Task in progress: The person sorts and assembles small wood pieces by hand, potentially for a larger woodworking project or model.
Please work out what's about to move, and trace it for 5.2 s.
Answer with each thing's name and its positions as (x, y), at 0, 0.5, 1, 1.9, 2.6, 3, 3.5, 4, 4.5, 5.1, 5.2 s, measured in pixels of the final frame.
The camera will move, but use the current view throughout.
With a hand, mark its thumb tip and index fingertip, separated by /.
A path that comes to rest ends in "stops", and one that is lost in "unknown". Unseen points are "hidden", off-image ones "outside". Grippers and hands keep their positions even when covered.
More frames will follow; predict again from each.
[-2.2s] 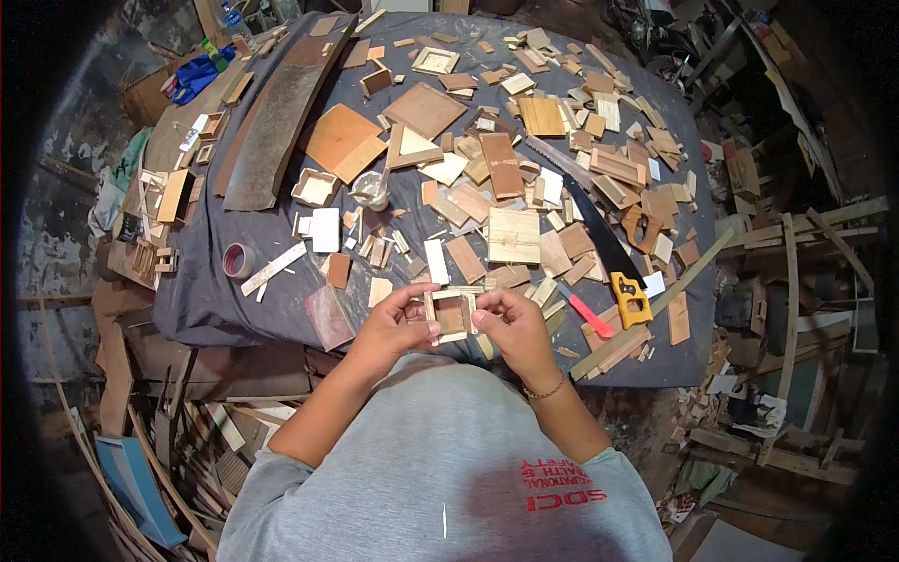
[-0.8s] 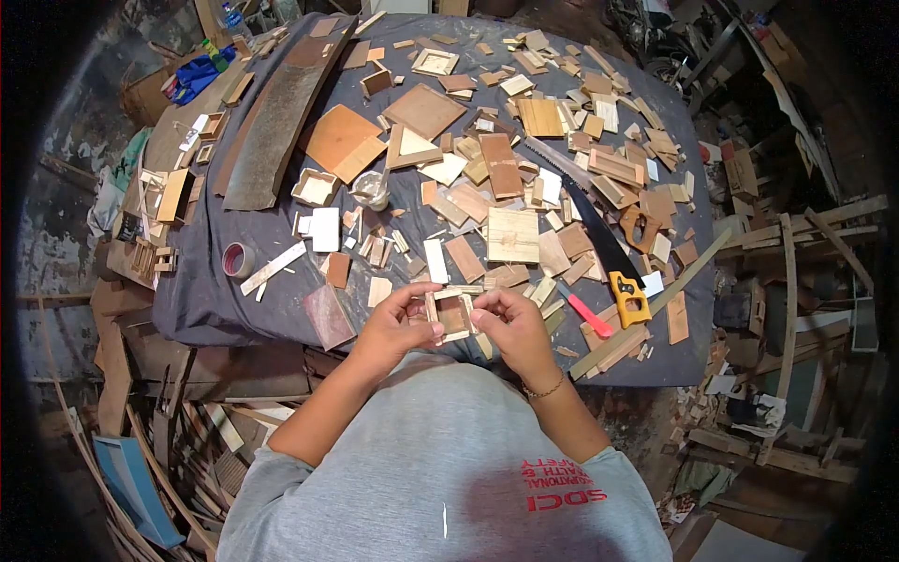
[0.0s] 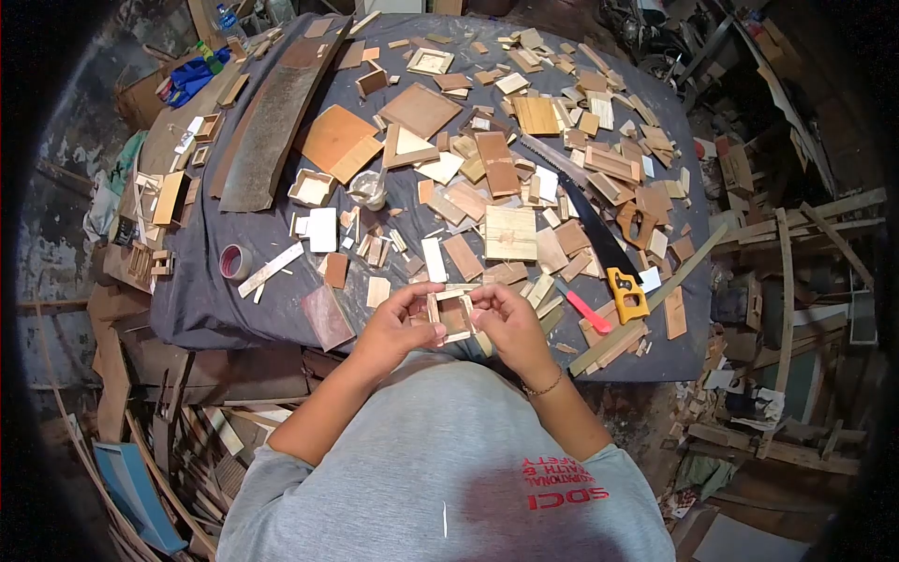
left hand: (442, 329)/(442, 290) (441, 330)/(442, 292) (440, 331)/(441, 293) (436, 333)/(436, 294) (430, 338)/(435, 297) (428, 337)/(435, 295) (429, 339)/(433, 297) (431, 339)/(436, 298) (436, 341)/(438, 300) stops
right hand: (471, 314)/(468, 301) (470, 315)/(467, 302) (468, 316)/(467, 302) (465, 330)/(469, 300) (455, 363)/(464, 291) (455, 360)/(466, 289) (458, 338)/(461, 304) (451, 334)/(460, 316) (451, 339)/(461, 300) (453, 345)/(462, 312) (452, 347)/(461, 313)

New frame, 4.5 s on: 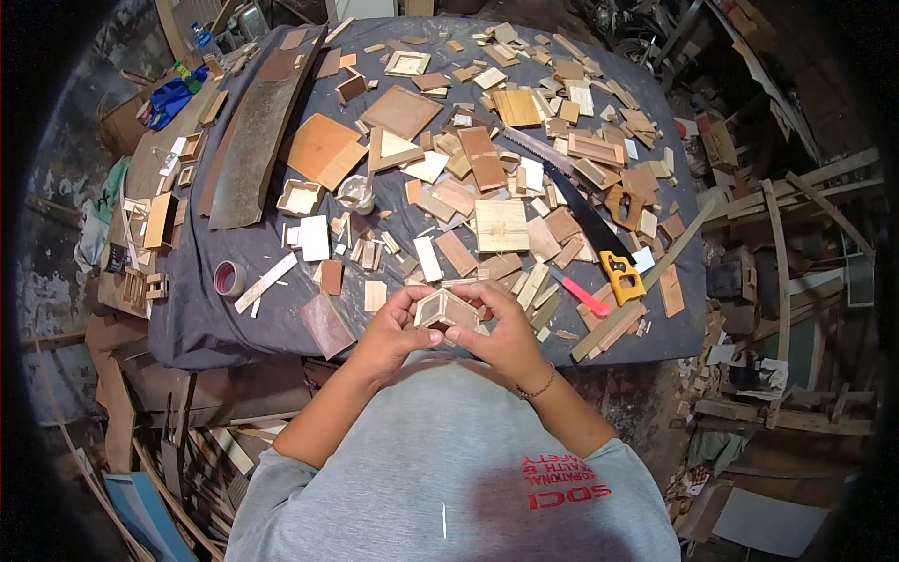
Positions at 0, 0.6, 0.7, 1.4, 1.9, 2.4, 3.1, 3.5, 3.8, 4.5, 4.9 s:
left hand: (439, 336)/(436, 294) (441, 343)/(445, 294) (441, 341)/(446, 297) (439, 328)/(434, 288) (434, 324)/(427, 283) (451, 334)/(443, 295) (444, 326)/(437, 287) (426, 308)/(432, 285) (440, 319)/(441, 290) (439, 309)/(444, 298) (436, 302)/(437, 291)
right hand: (453, 332)/(459, 292) (455, 337)/(462, 303) (455, 339)/(461, 305) (461, 339)/(475, 281) (461, 334)/(464, 290) (461, 342)/(459, 295) (461, 333)/(459, 290) (474, 311)/(458, 293) (471, 313)/(454, 302) (469, 311)/(452, 300) (455, 345)/(467, 268)

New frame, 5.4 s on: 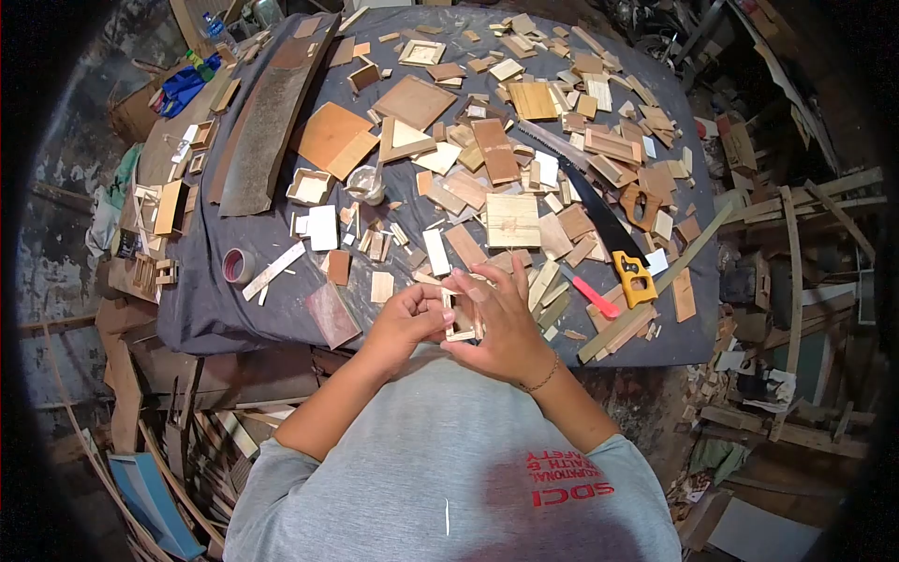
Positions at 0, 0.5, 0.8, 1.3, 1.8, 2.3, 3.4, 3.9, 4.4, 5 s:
small wooden box frame: (461, 313) (453, 303) (459, 302) (461, 309) (464, 296) (462, 303) (454, 320) (457, 322) (451, 318) (461, 298)
left hand: (449, 310)/(451, 297) (438, 303)/(439, 290) (436, 305)/(441, 285) (448, 345)/(443, 276) (451, 341)/(426, 265) (453, 333)/(430, 283) (447, 357)/(435, 293) (449, 359)/(435, 285) (430, 314)/(437, 290) (442, 323)/(441, 282)
right hand: (450, 348)/(457, 276) (481, 302)/(475, 267) (475, 300)/(468, 270) (482, 304)/(467, 281) (485, 300)/(478, 276) (468, 329)/(493, 260) (468, 349)/(479, 290) (468, 351)/(478, 297) (470, 347)/(489, 276) (477, 328)/(473, 284)

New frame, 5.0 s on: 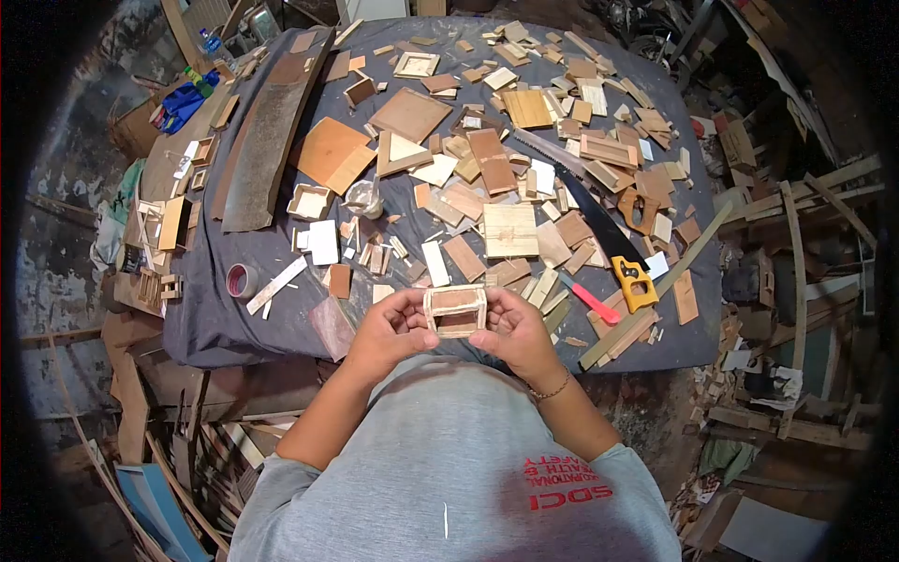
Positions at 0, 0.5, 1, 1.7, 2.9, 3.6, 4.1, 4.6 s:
small wooden box frame: (455, 311) (471, 320) (511, 321) (439, 277) (173, 211) (166, 181) (172, 190) hidden
left hand: (437, 335)/(436, 295) (457, 341)/(455, 309) (514, 338)/(504, 305) (428, 281)/(430, 268) (153, 215)/(161, 211) (159, 180)/(163, 182) (166, 185)/(169, 192) (152, 169)/(158, 169)
right hand: (471, 340)/(467, 296) (491, 321)/(494, 274) (526, 323)/(522, 290) (457, 288)/(456, 245) (243, 271)/(248, 264) (311, 230)/(329, 226) (301, 220)/(311, 221) (311, 239)/(312, 243)

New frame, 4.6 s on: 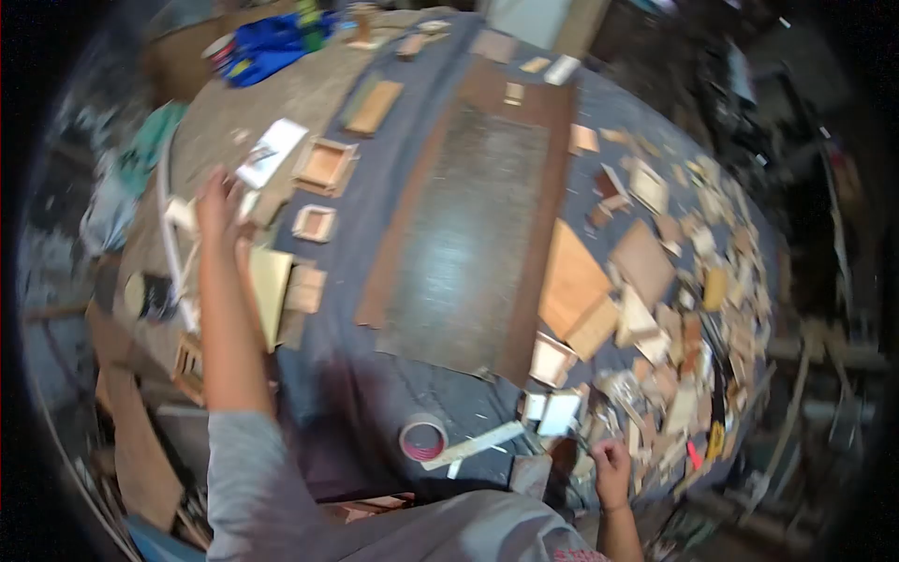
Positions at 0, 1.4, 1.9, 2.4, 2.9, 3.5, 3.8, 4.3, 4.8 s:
red utility knife: (692, 452) (692, 452) (692, 452) (692, 452) (692, 451) (691, 485) (682, 484) (648, 485) (630, 479)
left hand: (215, 169)/(225, 169) (540, 492)/(533, 499) (597, 490)/(610, 479) (692, 476)/(693, 474) (688, 471)/(676, 461) (702, 485)/(709, 471) (687, 496)/(698, 483) (638, 505)/(655, 492) (623, 490)/(634, 485)
right hand: (595, 450)/(595, 453) (619, 486)/(619, 486) (647, 465)/(660, 450) (683, 477)/(680, 465) (694, 457)/(702, 448) (702, 497)/(700, 490) (691, 498)/(692, 490) (652, 503)/(658, 495) (631, 499)/(639, 493)

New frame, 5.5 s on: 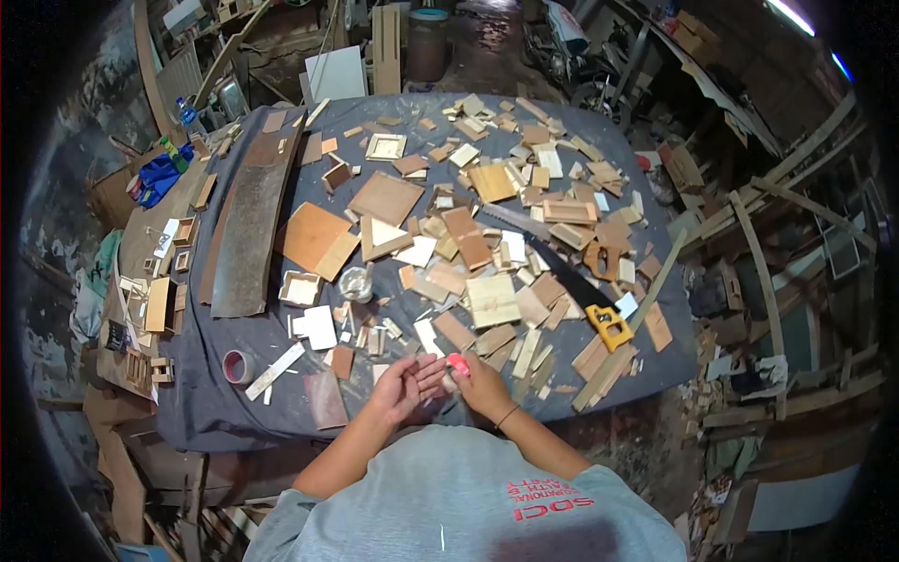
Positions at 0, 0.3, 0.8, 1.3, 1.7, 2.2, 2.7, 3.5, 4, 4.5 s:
red utility knife: (458, 364) (509, 357) (548, 354) (564, 340) (570, 353) (570, 353) (570, 353) (570, 353) hidden hidden
hand saw with yellow handle: (577, 289) (577, 289) (577, 289) (577, 289) (578, 293) (573, 305) (552, 300) (529, 283) stops
left hand: (414, 357)/(438, 359) (474, 366)/(472, 363) (522, 351)/(523, 362) (528, 349)/(528, 365) (535, 368)/(533, 371) (527, 372)/(526, 378) (504, 386)/(503, 391) (408, 375)/(393, 361) (417, 349)/(401, 323) (416, 349)/(399, 324)
right hand: (457, 373)/(464, 361) (512, 365)/(517, 354) (551, 356)/(555, 358) (570, 350)/(574, 336) (599, 336)/(619, 305) (597, 356)/(613, 331) (574, 358)/(591, 336) (524, 337)/(538, 315) (437, 272)/(438, 253) (383, 249)/(383, 234)

